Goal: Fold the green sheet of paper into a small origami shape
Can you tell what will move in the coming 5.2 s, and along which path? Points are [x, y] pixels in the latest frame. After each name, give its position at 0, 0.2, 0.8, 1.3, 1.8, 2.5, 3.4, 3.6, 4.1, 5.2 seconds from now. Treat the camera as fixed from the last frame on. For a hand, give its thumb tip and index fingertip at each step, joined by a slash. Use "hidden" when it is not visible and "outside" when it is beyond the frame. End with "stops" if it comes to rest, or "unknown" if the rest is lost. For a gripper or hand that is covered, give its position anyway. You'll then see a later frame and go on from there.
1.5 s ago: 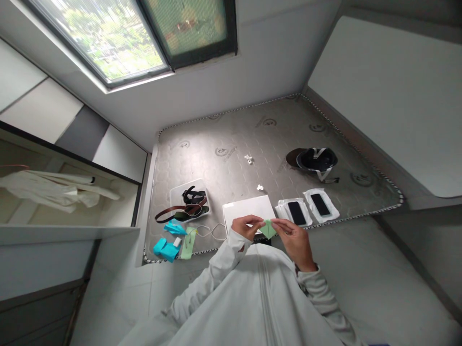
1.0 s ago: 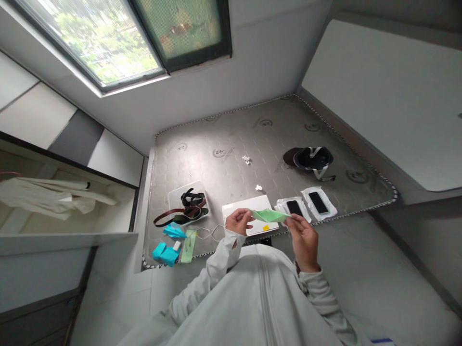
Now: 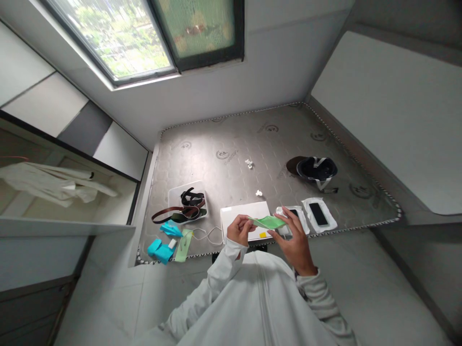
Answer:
green origami paper sheet: [269, 223] [268, 220] [266, 229] [266, 229] [263, 226] [255, 216] [242, 213] [242, 214] [242, 220] [252, 248]
left hand: [253, 219]/[250, 220] [252, 218]/[249, 220] [265, 229]/[262, 224] [264, 229]/[262, 228] [261, 225]/[258, 225] [243, 214]/[244, 216] [234, 213]/[235, 214] [233, 216]/[234, 215] [235, 221]/[234, 222] [248, 248]/[246, 242]
right hand: [271, 228]/[274, 213] [272, 227]/[274, 214] [270, 231]/[273, 228] [273, 233]/[279, 222] [265, 227]/[265, 226] [266, 211]/[265, 213] [249, 211]/[250, 212] [249, 212]/[251, 213] [250, 216]/[250, 219] [256, 249]/[255, 247]

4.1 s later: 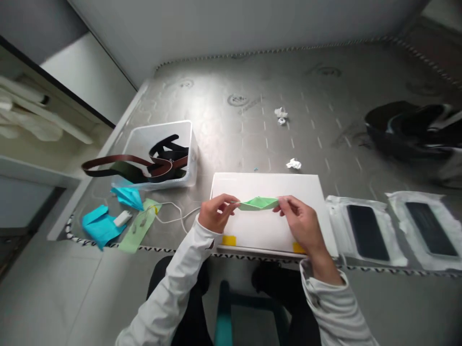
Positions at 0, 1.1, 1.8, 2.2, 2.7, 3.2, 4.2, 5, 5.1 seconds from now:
green origami paper sheet: [258, 204] [277, 289] [259, 268] [245, 261] [225, 259] [227, 269] [236, 261] [232, 265] [234, 269]
left hand: [239, 204]/[238, 204] [267, 292]/[260, 260] [248, 255]/[246, 248] [236, 258]/[240, 241] [206, 261]/[210, 237] [220, 285]/[221, 257] [228, 257]/[230, 251] [232, 279]/[232, 270] [232, 284]/[233, 272]
right hand: [279, 200]/[275, 206] [293, 301]/[287, 288] [281, 293]/[270, 272] [254, 274]/[251, 257] [230, 267]/[232, 258] [230, 276]/[235, 268] [240, 281]/[244, 272] [242, 271]/[235, 265] [243, 272]/[237, 267]

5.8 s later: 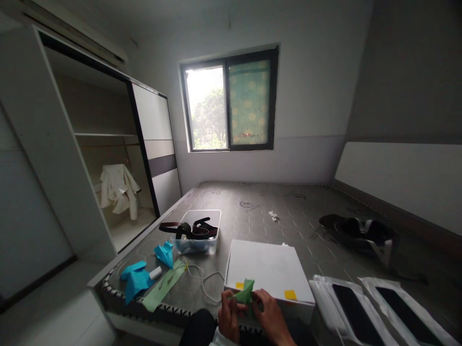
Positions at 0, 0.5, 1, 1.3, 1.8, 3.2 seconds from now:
green origami paper sheet: [245, 293] [247, 303] [243, 299] [250, 299] [246, 303] hidden
left hand: [233, 297]/[234, 295] [233, 295]/[235, 296] [226, 287]/[226, 288] [247, 300]/[244, 288] [246, 297]/[245, 293] unknown

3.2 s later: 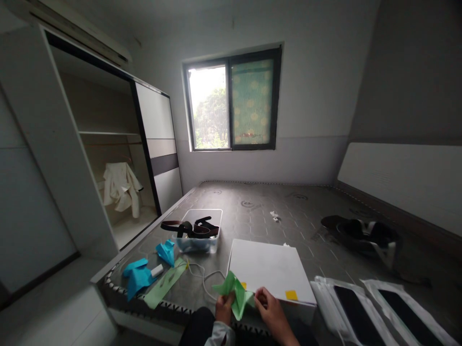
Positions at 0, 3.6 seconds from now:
right hand: [253, 292]/[256, 301] [249, 301]/[255, 302]

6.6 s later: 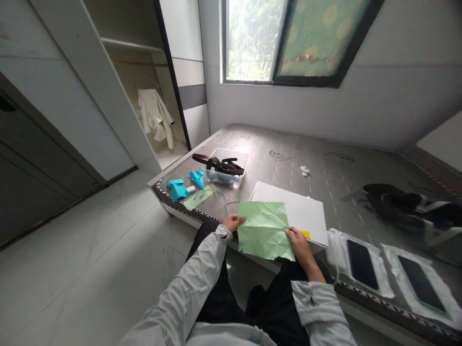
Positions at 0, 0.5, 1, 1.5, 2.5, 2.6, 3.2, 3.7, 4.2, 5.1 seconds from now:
green origami paper sheet: [263, 231] [265, 225] [261, 234] [250, 206] [273, 231] [272, 231] [274, 222] [273, 225] [271, 227] [262, 231]
right hand: [283, 229]/[279, 228] [286, 227]/[282, 224] [283, 229]/[281, 223] [287, 225]/[281, 224] [274, 229]/[272, 226] [274, 229]/[275, 224] [279, 227]/[275, 225] [279, 227]/[276, 226] [272, 232]/[269, 227] [269, 231]/[269, 226]

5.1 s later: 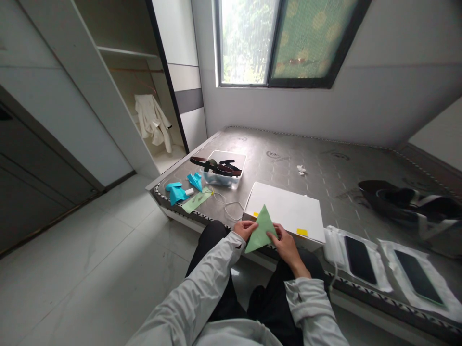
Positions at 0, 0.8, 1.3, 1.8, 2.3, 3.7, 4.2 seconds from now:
left hand: [258, 224]/[258, 225] [263, 225]/[259, 223] [264, 226]/[260, 224] [264, 226]/[262, 226] [262, 230]/[263, 231] [250, 230]/[257, 225] [257, 229]/[263, 225]
right hand: [268, 230]/[268, 225] [262, 233]/[258, 223] [263, 233]/[259, 222] [263, 233]/[259, 222] [263, 233]/[259, 225] [275, 234]/[268, 225] [273, 228]/[270, 230]

